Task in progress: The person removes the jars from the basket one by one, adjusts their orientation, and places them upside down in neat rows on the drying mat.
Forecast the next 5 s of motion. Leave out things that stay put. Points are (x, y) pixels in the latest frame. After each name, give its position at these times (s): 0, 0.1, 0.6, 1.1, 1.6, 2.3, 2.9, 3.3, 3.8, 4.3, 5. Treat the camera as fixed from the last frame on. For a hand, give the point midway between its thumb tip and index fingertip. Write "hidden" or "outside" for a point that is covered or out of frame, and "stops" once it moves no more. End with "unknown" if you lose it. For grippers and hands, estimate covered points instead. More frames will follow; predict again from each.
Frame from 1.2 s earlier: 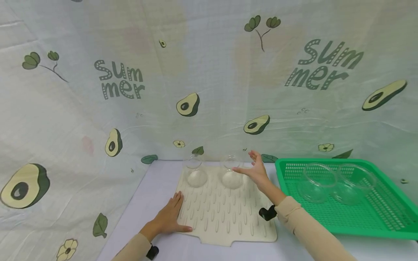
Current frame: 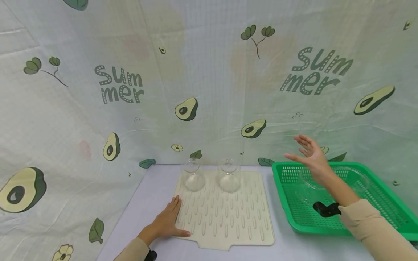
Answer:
clear plastic jar: (347, 186) (347, 186) (347, 186) (347, 186) (347, 186) (347, 186) (347, 186) (348, 185) (347, 184) (349, 185) (358, 179)
right hand: (299, 144) (306, 143) (339, 145) (369, 159) (376, 168) (365, 175) (364, 181) (359, 184) (355, 184) (358, 181) (369, 173)

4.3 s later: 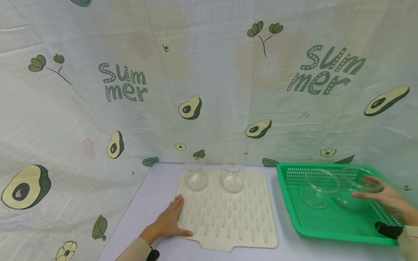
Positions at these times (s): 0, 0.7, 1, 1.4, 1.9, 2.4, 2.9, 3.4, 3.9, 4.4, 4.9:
clear plastic jar: (358, 188) (367, 183) (373, 181) (375, 176) (372, 174) (349, 176) (313, 179) (289, 178) (267, 175) (252, 173) (247, 173)
right hand: (367, 184) (379, 177) (382, 173) (383, 167) (377, 166) (355, 173) (319, 177) (292, 176) (271, 176) (258, 176) (251, 175)

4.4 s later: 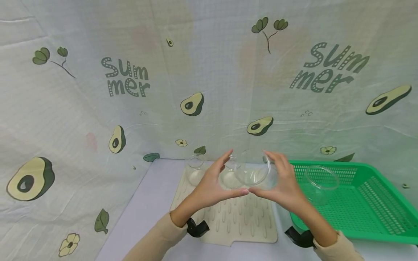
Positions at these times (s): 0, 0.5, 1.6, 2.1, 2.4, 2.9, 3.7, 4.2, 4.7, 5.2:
left hand: (241, 170) (247, 166) (245, 169) (243, 170) (240, 169) (235, 166) (235, 162) (237, 162) (238, 162) (231, 162)
right hand: (260, 173) (253, 172) (246, 175) (244, 178) (245, 177) (261, 165) (268, 165) (266, 164) (263, 163) (260, 164)

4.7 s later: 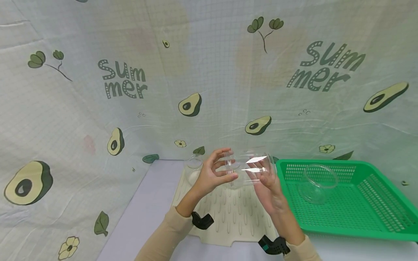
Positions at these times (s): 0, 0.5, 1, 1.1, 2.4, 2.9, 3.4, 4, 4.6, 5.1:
clear plastic jar: (250, 168) (247, 168) (241, 168) (238, 168) (214, 176) (201, 188) (196, 192) (191, 197) stops
left hand: (235, 163) (229, 162) (215, 165) (211, 165) (184, 202) (183, 211) (181, 215) stops
right hand: (261, 163) (258, 164) (254, 163) (252, 164) (219, 176) (202, 184) (196, 189) (191, 193) (189, 195) (192, 192)

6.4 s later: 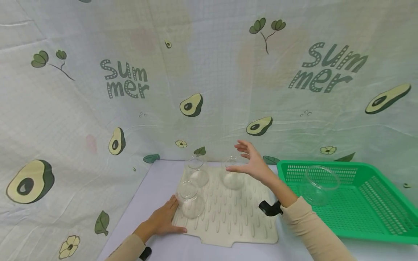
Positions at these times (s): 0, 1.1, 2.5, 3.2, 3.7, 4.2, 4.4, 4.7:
right hand: (234, 155) (298, 146) (339, 167) (337, 178) (330, 182) stops

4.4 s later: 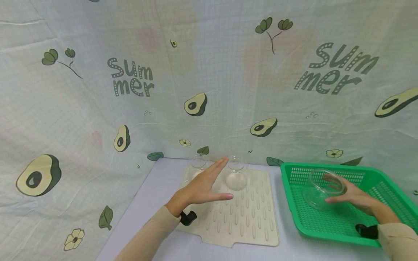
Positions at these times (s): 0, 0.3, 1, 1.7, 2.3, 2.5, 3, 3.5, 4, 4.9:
clear plastic jar: (324, 189) (326, 189) (329, 177) (307, 174) (291, 173) (287, 173) (276, 173) (271, 171) (268, 172) (267, 170)
left hand: (232, 179) (237, 179) (250, 175) (260, 170) unknown
right hand: (332, 187) (332, 186) (336, 171) (312, 170) (296, 175) (291, 176) (281, 177) (274, 173) (269, 174) (270, 173)

